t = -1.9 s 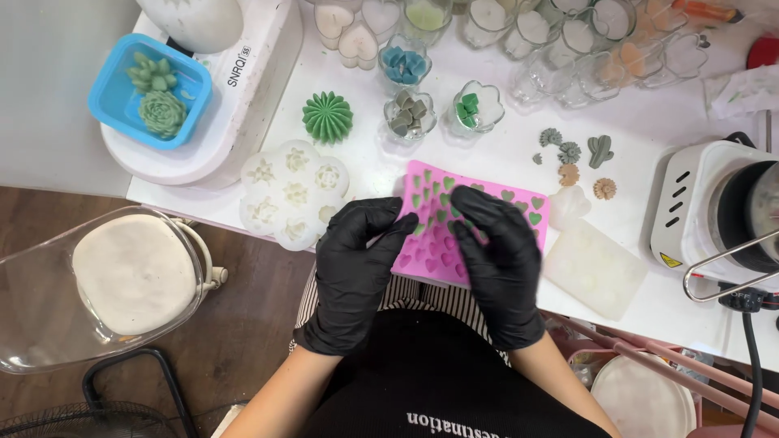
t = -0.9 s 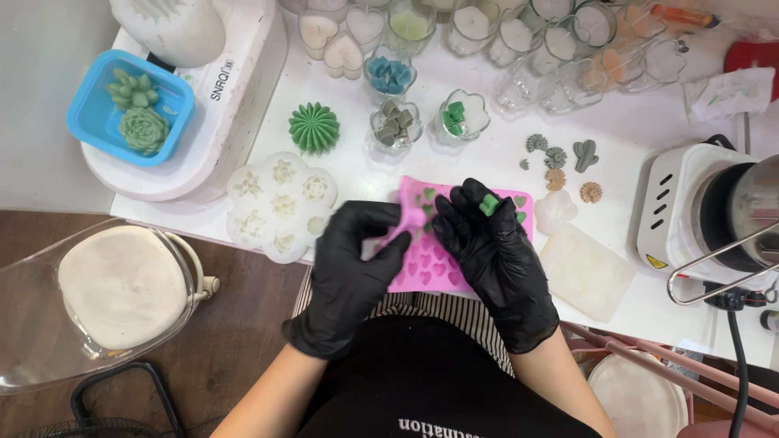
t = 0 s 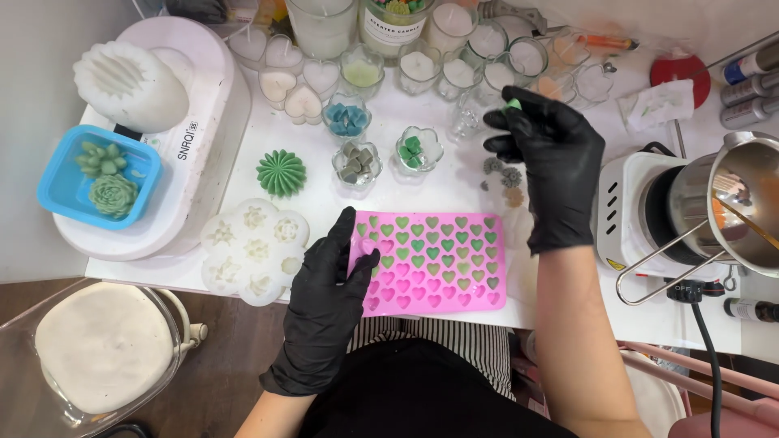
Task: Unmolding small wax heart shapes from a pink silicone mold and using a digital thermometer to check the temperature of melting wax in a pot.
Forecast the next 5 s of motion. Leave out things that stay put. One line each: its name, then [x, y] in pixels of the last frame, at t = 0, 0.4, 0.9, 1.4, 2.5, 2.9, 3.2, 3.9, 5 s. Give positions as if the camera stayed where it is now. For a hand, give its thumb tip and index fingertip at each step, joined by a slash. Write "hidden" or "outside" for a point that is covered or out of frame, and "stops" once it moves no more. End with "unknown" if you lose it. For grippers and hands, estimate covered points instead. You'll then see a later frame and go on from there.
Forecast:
flower-shaped glass cup: [470, 119] [472, 123] [465, 153] stops
small green wax heart: [515, 105] [467, 115] [455, 155] stops
left hand: [372, 261]/[346, 213] [376, 255]/[353, 209] [377, 241]/[364, 225] [356, 240]/[354, 231] [358, 233]/[355, 223] [371, 235]/[363, 221] [383, 241]/[380, 224] [373, 231]/[365, 225] [371, 216]/[362, 208]
right hand: [513, 122]/[511, 90] [480, 143]/[483, 123] [431, 243]/[432, 207] [392, 245]/[401, 217] [400, 252]/[372, 224] [399, 233]/[403, 206] [395, 232]/[396, 197] [389, 243]/[394, 198] [461, 187]/[463, 150]

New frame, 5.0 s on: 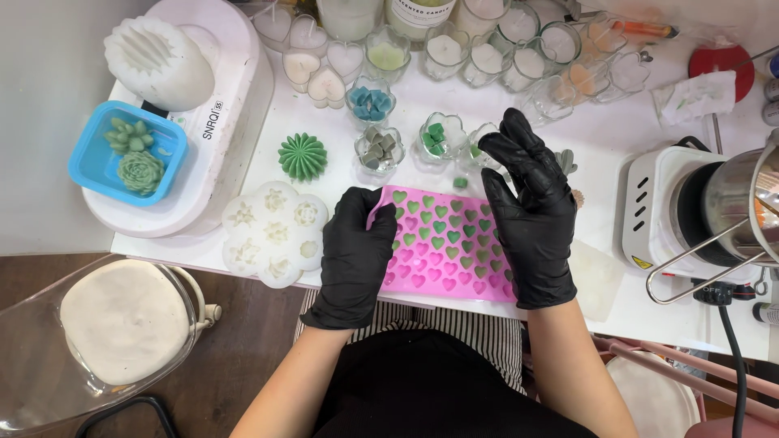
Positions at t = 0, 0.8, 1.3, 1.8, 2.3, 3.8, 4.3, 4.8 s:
small green wax heart: [460, 183] [479, 170] [488, 153] [488, 153] [488, 153] hidden hidden hidden
small green wax heart: hidden hidden hidden [434, 215] [469, 210] hidden hidden hidden
small green wax heart: hidden hidden hidden hidden hidden [447, 225] [511, 156] hidden
left hand: [389, 208]/[380, 200] [391, 217]/[396, 194] [400, 206]/[398, 195] [424, 213]/[422, 200] [409, 208]/[405, 195] [424, 218]/[421, 216] [409, 219]/[395, 203] [397, 216]/[399, 198]
right hand: [483, 181]/[488, 143] [471, 185]/[479, 164] [435, 227]/[435, 195] [423, 237]/[435, 194] [446, 218]/[453, 180] [429, 239]/[445, 190] [489, 160]/[510, 123] [544, 187]/[551, 159]

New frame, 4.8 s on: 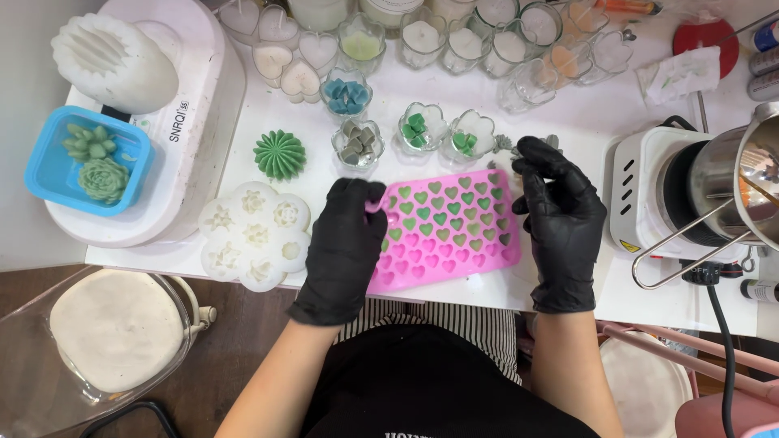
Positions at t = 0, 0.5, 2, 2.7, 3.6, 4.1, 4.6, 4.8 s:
pink silicone heart mold: [441, 231] [429, 227] [430, 226] [428, 227] [426, 227] [418, 228] [443, 223] [443, 222]
left hand: [378, 212]/[379, 193] [382, 193]/[380, 174] [397, 199]/[395, 184] [404, 196]/[401, 182] [390, 202]/[365, 160] [370, 255]/[346, 249] [396, 254]/[387, 243] [406, 252]/[393, 243]
right hand: [526, 175]/[532, 146] [435, 222]/[428, 196] [401, 225]/[412, 178] [433, 202]/[436, 181] [531, 143]/[508, 128] [472, 216]/[463, 192] [408, 256]/[418, 201] [411, 253]/[422, 204]

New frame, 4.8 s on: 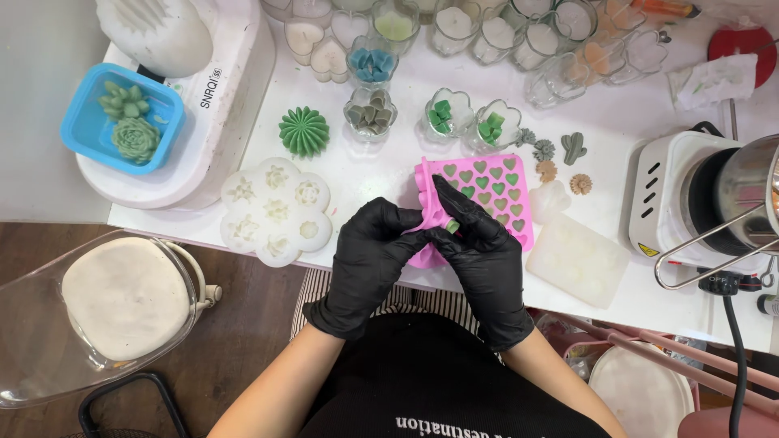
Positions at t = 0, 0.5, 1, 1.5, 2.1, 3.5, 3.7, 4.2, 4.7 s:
pink silicone heart mold: [466, 209] [457, 209] [456, 205] [452, 201] [455, 203] [460, 205] stops
small green wax heart: [452, 226] [526, 140] [445, 78] hidden hidden hidden hidden hidden hidden
small green wax heart: hidden hidden hidden hidden hidden [490, 200] [528, 134] hidden hidden
left hand: [426, 236]/[413, 226] [415, 226]/[393, 191] [388, 209]/[391, 183] [408, 209]/[395, 170] [421, 198]/[408, 188] [429, 197]/[414, 187] [429, 204]/[415, 183] [417, 204]/[396, 168] [431, 204]/[415, 174]
right hand: [431, 238]/[446, 190] [494, 147]/[517, 107] [509, 166]/[526, 123] [445, 55]/[460, 51] [508, 84]/[523, 75] [468, 209]/[472, 167] [493, 140]/[517, 89] [504, 158]/[513, 113] [442, 218]/[462, 172]

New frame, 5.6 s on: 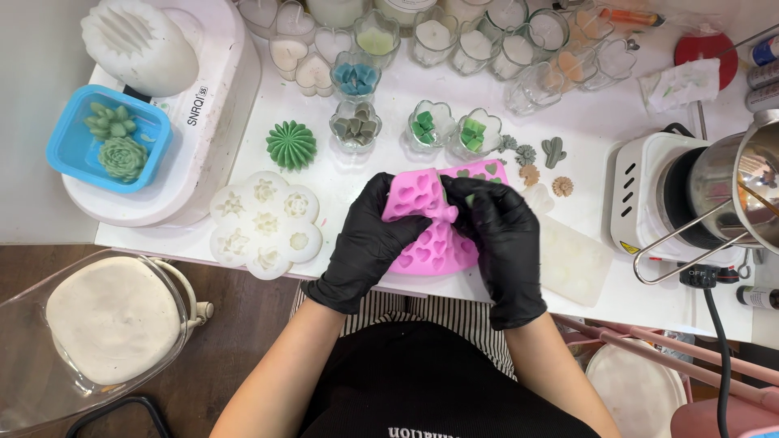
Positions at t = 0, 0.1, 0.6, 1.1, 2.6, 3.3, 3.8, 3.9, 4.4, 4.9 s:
small green wax heart: hidden hidden hidden hidden hidden [416, 185] [444, 197] [450, 201] hidden hidden
left hand: [426, 223]/[416, 195] [422, 220]/[408, 183] [416, 212]/[389, 176] [420, 205]/[409, 175] [404, 196]/[392, 182] [404, 186]/[397, 180] [426, 197]/[419, 190] [426, 199]/[421, 193] [406, 192]/[396, 174] [396, 191]/[393, 183]
right hand: [478, 200]/[466, 187] [489, 192]/[475, 181] [484, 145]/[490, 112] [442, 198]/[442, 171] [481, 155]/[484, 123] [418, 211]/[432, 179] [430, 207]/[430, 181] [430, 209]/[432, 182] [472, 147]/[498, 87] [424, 219]/[403, 191]

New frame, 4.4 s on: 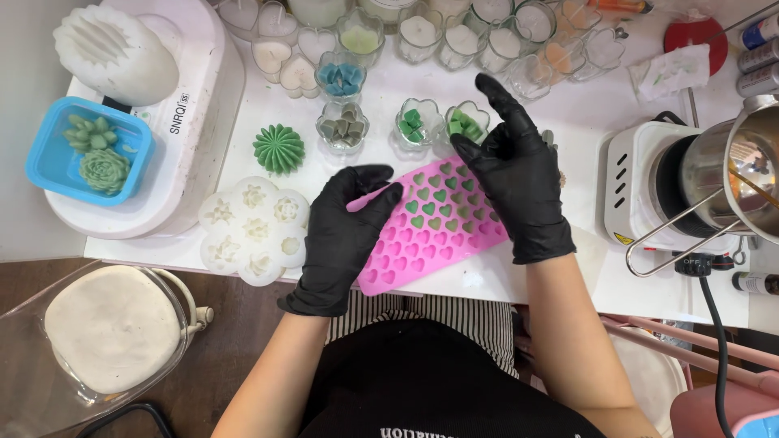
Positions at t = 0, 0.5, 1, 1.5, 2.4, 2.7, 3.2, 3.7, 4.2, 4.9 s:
small green wax heart: hidden hidden hidden hidden [435, 204] [435, 212] [484, 136] hidden hidden hidden
left hand: [396, 193]/[385, 175] [385, 192]/[381, 184] [404, 188]/[393, 188] [403, 192]/[404, 187] [423, 197]/[401, 170] [413, 189]/[396, 176] [401, 198]/[385, 181] [403, 200]/[391, 186] [410, 198]/[399, 181] [425, 185]/[412, 190]
right hand: [460, 145]/[483, 84] [416, 218]/[393, 191] [436, 202]/[433, 182] [421, 219]/[439, 171] [421, 217]/[437, 184] [417, 217]/[432, 186] [470, 147]/[482, 117] [448, 183]/[444, 155] [447, 183]/[441, 163] [421, 209]/[439, 165]

